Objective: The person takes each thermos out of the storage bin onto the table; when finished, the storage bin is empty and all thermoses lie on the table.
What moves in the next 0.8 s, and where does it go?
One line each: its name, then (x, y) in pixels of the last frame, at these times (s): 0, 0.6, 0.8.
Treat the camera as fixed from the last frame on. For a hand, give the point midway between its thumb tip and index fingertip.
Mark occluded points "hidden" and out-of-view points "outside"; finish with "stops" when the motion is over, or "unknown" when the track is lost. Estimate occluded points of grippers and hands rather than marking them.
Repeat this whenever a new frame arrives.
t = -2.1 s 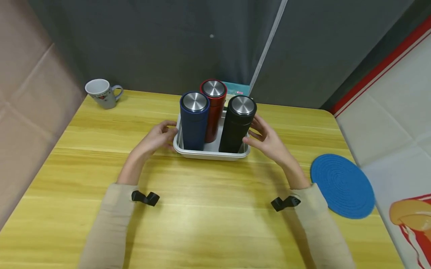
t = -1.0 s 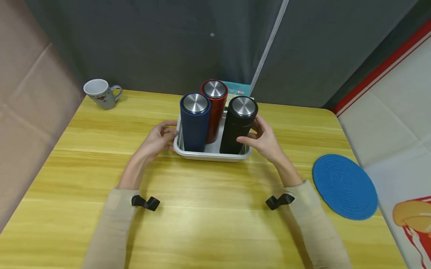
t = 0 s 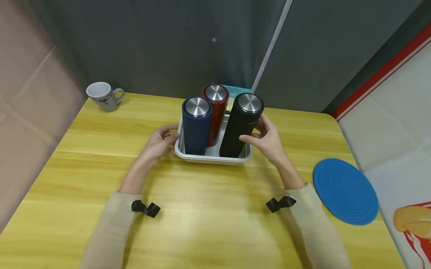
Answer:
black thermos: (240, 126) (244, 117) (249, 110)
right hand: (243, 123) (248, 112) (253, 104)

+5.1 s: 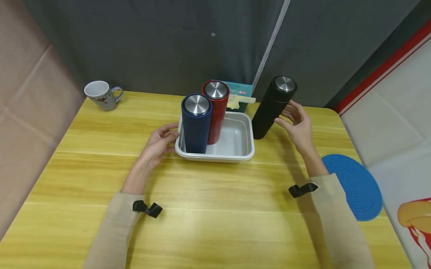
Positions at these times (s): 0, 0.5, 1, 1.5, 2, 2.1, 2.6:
right hand: (282, 109) (277, 123) (251, 121) (226, 113) (217, 111) stops

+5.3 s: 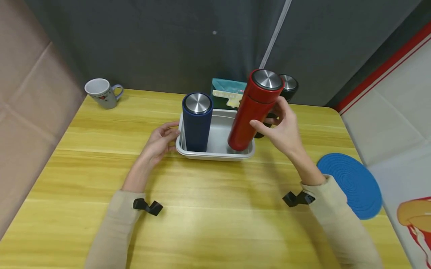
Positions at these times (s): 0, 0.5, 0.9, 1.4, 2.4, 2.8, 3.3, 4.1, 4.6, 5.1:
red thermos: (254, 111) (271, 105) (290, 106) (297, 113) stops
right hand: (258, 107) (275, 101) (294, 101) (303, 108) (306, 108) (303, 108) (303, 108) (303, 107) (303, 107) (307, 114)

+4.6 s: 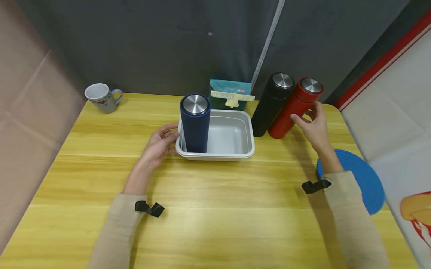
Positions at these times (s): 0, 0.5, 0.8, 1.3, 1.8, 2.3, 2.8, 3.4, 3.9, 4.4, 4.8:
dark blue thermos: (195, 124) (195, 124) (195, 124) (195, 124) (195, 124) (195, 124) (195, 124) (196, 124) (202, 122) (213, 111) (225, 103)
right hand: (301, 105) (305, 111) (304, 121) (274, 132) (246, 131) (219, 129) (200, 127) (199, 127) (203, 124) (214, 112) (225, 104)

